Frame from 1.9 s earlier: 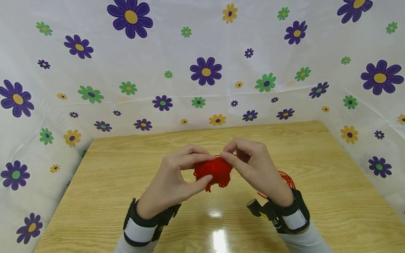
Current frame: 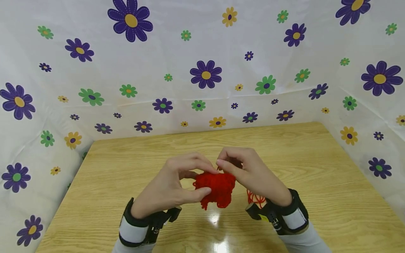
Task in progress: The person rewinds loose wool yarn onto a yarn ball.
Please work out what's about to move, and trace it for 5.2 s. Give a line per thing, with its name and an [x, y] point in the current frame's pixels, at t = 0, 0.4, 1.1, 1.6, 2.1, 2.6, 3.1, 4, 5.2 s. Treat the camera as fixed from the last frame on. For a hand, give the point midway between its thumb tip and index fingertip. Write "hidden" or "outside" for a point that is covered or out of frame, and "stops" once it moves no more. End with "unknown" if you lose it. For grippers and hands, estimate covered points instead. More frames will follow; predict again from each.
red yarn ball: [215, 188] [210, 179] [206, 167] [202, 155] [203, 149] [210, 180] [199, 161] [202, 165] [197, 150]
left hand: [206, 178] [207, 173] [200, 161] [194, 151] [187, 148] [201, 171] [194, 158] [188, 153] [189, 148]
right hand: [210, 164] [211, 161] [208, 165] [205, 172] [206, 170] [208, 163] [208, 163] [204, 172] [206, 162]

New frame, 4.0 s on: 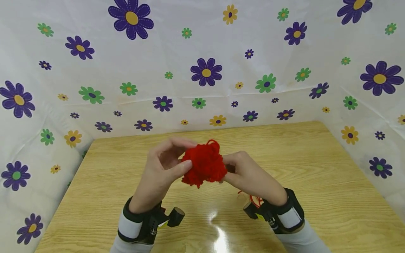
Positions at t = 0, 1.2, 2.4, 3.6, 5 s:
red yarn ball: [204, 164] [198, 149] [213, 186] [192, 145] [212, 186]
left hand: [189, 152] [190, 147] [205, 178] [183, 141] [204, 176]
right hand: [205, 170] [207, 161] [210, 161] [209, 163] [213, 159]

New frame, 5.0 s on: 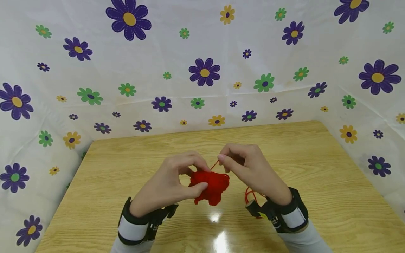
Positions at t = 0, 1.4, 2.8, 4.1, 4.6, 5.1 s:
red yarn ball: [209, 186] [191, 146] [201, 155] [210, 183] [205, 172] [198, 152]
loose red yarn strand: [250, 195] [252, 203] [251, 198] [245, 192] [244, 196] [243, 199]
left hand: [202, 176] [180, 142] [189, 146] [202, 173] [201, 166] [191, 148]
right hand: [211, 159] [206, 171] [208, 166] [212, 163] [212, 153] [206, 158]

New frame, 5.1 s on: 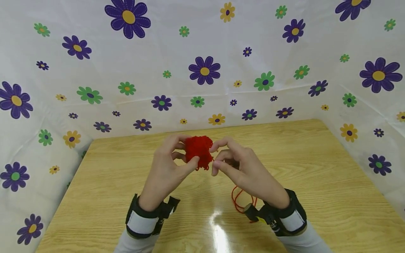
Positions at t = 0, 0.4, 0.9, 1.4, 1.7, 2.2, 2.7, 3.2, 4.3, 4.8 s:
red yarn ball: [198, 151] [195, 142] [192, 138] [193, 141] [205, 157] [206, 181] [202, 166] [197, 149] [201, 152] [212, 178]
left hand: [191, 147] [185, 141] [178, 138] [181, 140] [190, 151] [197, 168] [195, 161] [188, 147] [184, 155] [194, 170]
right hand: [205, 157] [203, 156] [203, 147] [198, 157] [202, 159] [206, 164] [210, 157] [203, 165] [201, 173] [201, 174]

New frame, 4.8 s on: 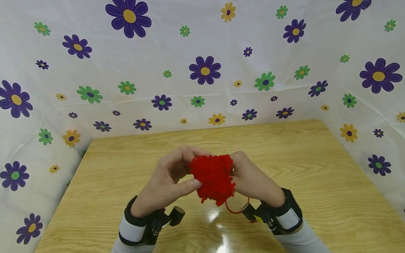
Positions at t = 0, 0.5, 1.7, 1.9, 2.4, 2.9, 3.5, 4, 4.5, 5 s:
red yarn ball: [213, 178] [213, 173] [211, 171] [208, 167] [208, 166] [202, 161] [195, 152] [196, 150] [197, 146] [202, 154]
loose red yarn strand: [237, 202] [238, 196] [242, 192] [243, 192] [243, 193] [245, 193] [243, 191] [243, 189] [236, 194] [241, 189]
left hand: [195, 169] [196, 167] [203, 163] [201, 162] [207, 161] [199, 157] [188, 149] [186, 148] [185, 150] [190, 153]
right hand: [202, 174] [209, 162] [216, 150] [216, 148] [214, 149] [212, 153] [210, 157] [209, 158] [200, 171] [209, 165]

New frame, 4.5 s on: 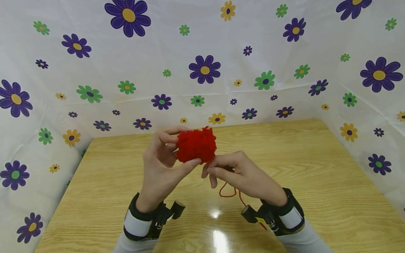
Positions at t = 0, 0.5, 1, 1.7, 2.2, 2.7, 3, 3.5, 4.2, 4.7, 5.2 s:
red yarn ball: [196, 145] [201, 154] [203, 154] [210, 166] [205, 167] [200, 152] [200, 146] [202, 146] [211, 163] [211, 168] [206, 163]
loose red yarn strand: [236, 193] [241, 188] [239, 192] [245, 189] [246, 190] [240, 193] [237, 191] [232, 197] [242, 191] [246, 190] [247, 190]
left hand: [184, 150] [189, 153] [190, 156] [201, 160] [204, 164] [196, 151] [192, 149] [190, 151] [200, 159] [206, 164] [206, 163]
right hand: [200, 170] [208, 165] [203, 172] [211, 162] [214, 158] [209, 164] [205, 170] [203, 175] [214, 157] [217, 155] [218, 156]

